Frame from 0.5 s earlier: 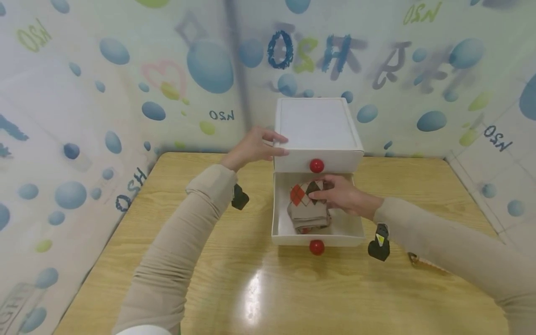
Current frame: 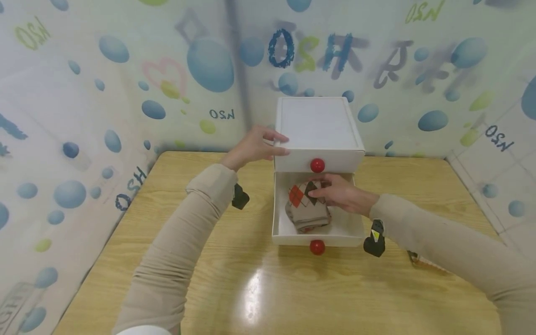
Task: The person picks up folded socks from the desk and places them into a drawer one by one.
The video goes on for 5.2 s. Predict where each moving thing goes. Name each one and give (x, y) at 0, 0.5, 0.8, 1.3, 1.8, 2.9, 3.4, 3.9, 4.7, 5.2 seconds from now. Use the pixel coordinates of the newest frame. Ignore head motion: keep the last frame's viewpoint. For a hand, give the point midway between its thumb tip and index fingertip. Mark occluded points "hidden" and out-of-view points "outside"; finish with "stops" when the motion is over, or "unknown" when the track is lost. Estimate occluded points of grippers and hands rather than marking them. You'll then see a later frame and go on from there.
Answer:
right hand: (305, 187) (305, 188) (306, 188) (309, 186) (315, 189) (320, 232) (323, 259) (321, 255) (315, 251) (317, 249)

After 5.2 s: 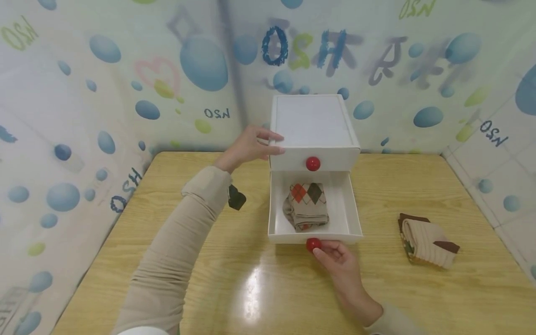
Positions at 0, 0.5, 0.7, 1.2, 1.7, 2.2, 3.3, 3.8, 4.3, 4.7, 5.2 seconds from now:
white drawer with red knob: (313, 214) (312, 208) (313, 205) (311, 195) (311, 188) (309, 182) stops
right hand: (313, 248) (311, 240) (311, 234) (311, 214) (310, 199) (308, 188) (308, 184) (309, 189) (306, 199) (303, 201) (302, 201)

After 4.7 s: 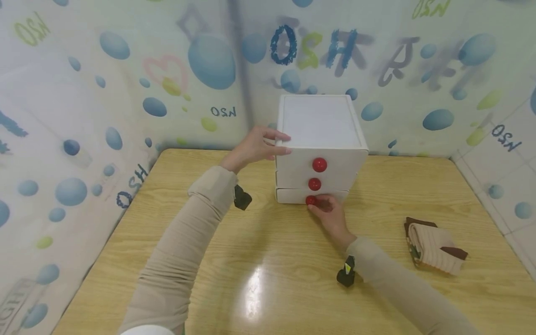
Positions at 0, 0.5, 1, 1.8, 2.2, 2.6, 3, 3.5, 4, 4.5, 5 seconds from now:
white drawer with red knob: (312, 197) (311, 197) (311, 197) (311, 197) (312, 201) (313, 207) (313, 212) (314, 218) (314, 221) stops
right hand: (308, 202) (307, 201) (307, 202) (307, 203) (307, 212) (310, 224) (310, 235) (312, 249) (312, 256) (311, 260) (316, 261)

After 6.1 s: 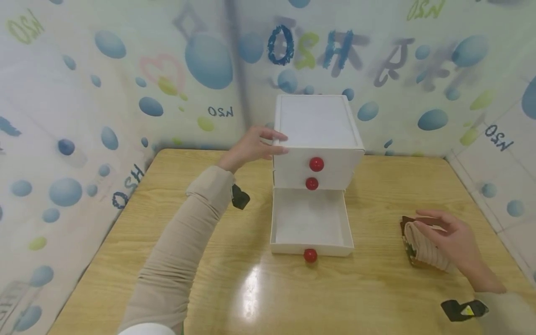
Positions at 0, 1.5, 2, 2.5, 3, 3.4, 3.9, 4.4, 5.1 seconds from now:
right hand: (415, 220) (429, 225) (427, 228) (427, 230) unknown

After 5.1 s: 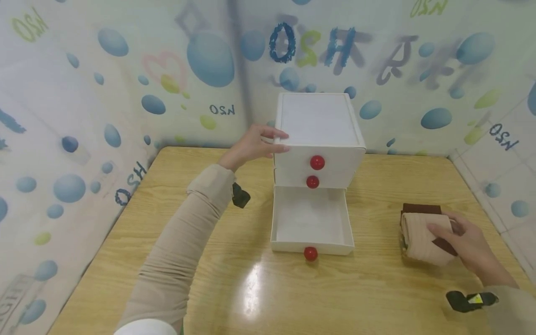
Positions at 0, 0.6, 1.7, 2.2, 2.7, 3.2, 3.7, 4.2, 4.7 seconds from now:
folded beige ribbed socks with brown trim: (427, 234) (403, 221) (341, 212) (332, 213) (325, 216) (313, 217) stops
right hand: (433, 217) (409, 202) (337, 194) (329, 195) (321, 199) (315, 200) (313, 200) (313, 199) (319, 197)

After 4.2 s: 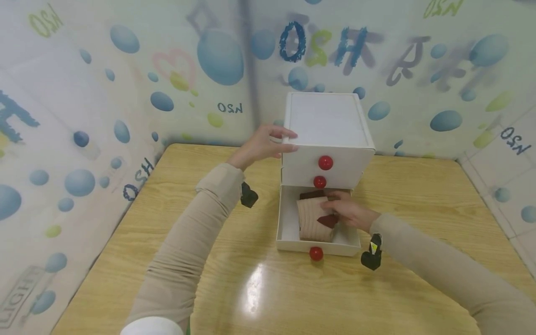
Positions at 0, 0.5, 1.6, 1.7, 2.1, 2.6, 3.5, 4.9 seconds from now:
right hand: (319, 199) (326, 197) (340, 219) (339, 227) (334, 260) (324, 262) (316, 259) (316, 243)

